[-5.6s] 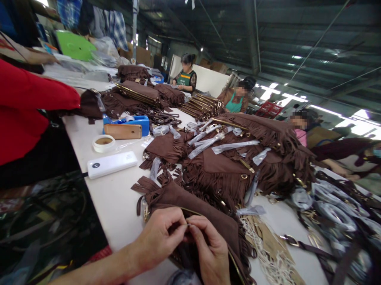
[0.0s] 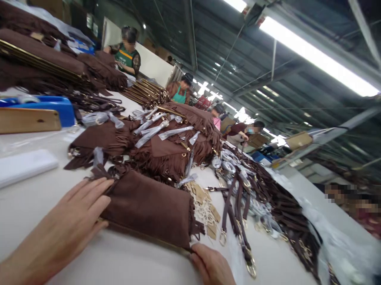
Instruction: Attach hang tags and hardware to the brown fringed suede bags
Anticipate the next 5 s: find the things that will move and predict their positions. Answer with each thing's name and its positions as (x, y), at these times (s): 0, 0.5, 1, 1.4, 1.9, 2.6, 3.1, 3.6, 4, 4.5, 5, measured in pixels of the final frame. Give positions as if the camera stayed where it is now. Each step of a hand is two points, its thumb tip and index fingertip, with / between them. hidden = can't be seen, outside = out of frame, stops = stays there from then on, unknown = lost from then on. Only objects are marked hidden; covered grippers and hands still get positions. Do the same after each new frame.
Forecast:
brown fringed suede bag with gold zipper: (149, 210) (148, 206) (148, 203) (147, 205) (147, 205) (147, 205) (148, 199) (148, 200) (148, 201) (149, 202) (149, 203)
kraft hang tag with white string: hidden hidden hidden (242, 191) (221, 196) (120, 261) (111, 259) (115, 260) (114, 265) (115, 266) (115, 270)
right hand: (195, 255)/(191, 262) (225, 217)/(219, 216) (222, 207)/(223, 209) (236, 191)/(231, 189) (218, 197)/(212, 198) (116, 231)/(117, 235) (98, 222)/(103, 221) (103, 220)/(109, 230) (101, 224)/(105, 234) (104, 224)/(104, 235) (103, 229)/(104, 241)

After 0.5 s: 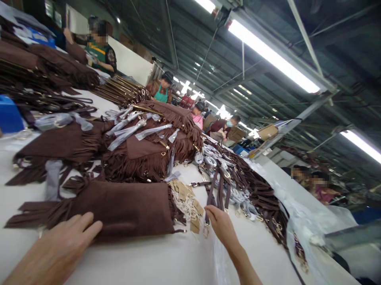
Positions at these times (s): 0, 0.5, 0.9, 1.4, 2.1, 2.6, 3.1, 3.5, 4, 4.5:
brown fringed suede bag with gold zipper: (122, 215) (123, 212) (115, 215) (115, 215) (115, 215) (121, 207) (121, 209) (120, 210) stops
kraft hang tag with white string: hidden hidden (214, 184) (192, 193) outside outside outside outside outside outside
right hand: (205, 211)/(201, 211) (202, 202)/(203, 204) (208, 185)/(206, 183) (189, 193)/(186, 195) (70, 254)/(75, 259) (46, 249)/(57, 245) (57, 244)/(67, 254) (54, 249)/(61, 260) (58, 249)/(60, 262) (57, 255)/(58, 269)

